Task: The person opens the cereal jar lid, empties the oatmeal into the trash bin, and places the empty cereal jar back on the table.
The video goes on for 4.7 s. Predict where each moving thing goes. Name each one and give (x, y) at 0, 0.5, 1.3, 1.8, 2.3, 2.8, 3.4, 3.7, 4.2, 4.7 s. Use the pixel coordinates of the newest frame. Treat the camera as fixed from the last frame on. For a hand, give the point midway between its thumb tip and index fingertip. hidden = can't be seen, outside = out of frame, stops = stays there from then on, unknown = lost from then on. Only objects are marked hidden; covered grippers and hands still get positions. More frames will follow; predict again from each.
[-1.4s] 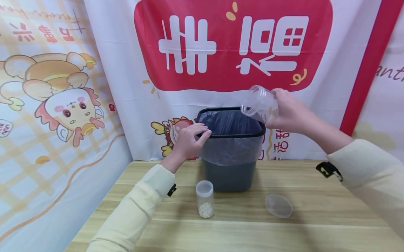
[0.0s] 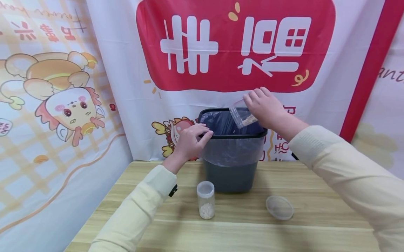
wide clear plastic jar: (247, 111) (244, 112) (239, 117) (237, 116) (238, 107) (242, 101) (241, 105) (241, 102) (240, 112) (242, 113)
right hand: (250, 111) (248, 109) (239, 109) (236, 113) (236, 105) (239, 100) (238, 103) (239, 102) (239, 108) (241, 108)

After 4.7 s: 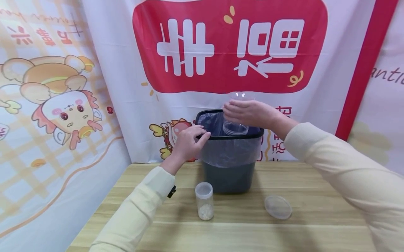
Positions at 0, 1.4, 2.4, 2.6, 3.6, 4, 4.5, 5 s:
wide clear plastic jar: (238, 114) (239, 113) (262, 105) (271, 110) (281, 152) (283, 166) (281, 170) (282, 171)
right hand: (237, 109) (236, 109) (266, 104) (270, 112) (277, 155) (277, 164) (276, 169) (273, 170)

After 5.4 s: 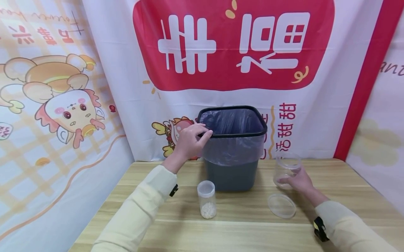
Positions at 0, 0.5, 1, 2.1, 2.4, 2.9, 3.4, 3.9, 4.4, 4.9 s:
left hand: (208, 132) (208, 132) (208, 132) (208, 132) (208, 132) (199, 130) (193, 163) (201, 188) (206, 193) (208, 195)
right hand: (281, 171) (281, 172) (286, 175) (237, 196) (222, 201) (213, 201) (210, 200) (205, 202) stops

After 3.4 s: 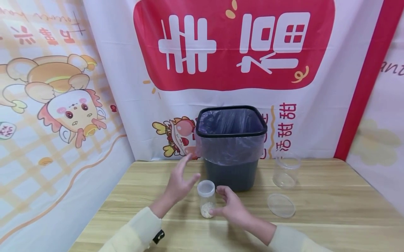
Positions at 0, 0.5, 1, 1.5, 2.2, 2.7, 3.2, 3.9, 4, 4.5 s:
narrow clear jar of oatmeal: (207, 201) (207, 201) (207, 201) (209, 202) (213, 203) (215, 204) (221, 206) (223, 205) stops
small translucent screw lid: (206, 187) (206, 187) (206, 187) (209, 188) (213, 187) (219, 190) (228, 191) (231, 189) stops
left hand: (193, 162) (201, 187) (206, 192) (208, 194) (213, 195) (217, 197) (224, 197) (226, 198) stops
right hand: (210, 199) (205, 201) (204, 201) (203, 201) (208, 201) (221, 197) (221, 190) (222, 186) stops

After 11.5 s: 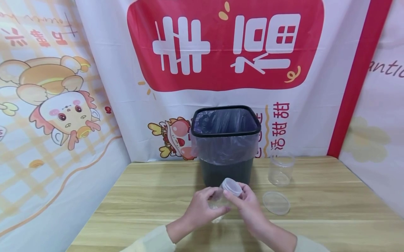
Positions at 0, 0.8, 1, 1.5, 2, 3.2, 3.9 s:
small translucent screw lid: (232, 187) (232, 185) (232, 186) (233, 186) (233, 185) (240, 179) (253, 176)
right hand: (225, 187) (229, 184) (227, 185) (229, 184) (228, 184) (236, 178) (247, 176)

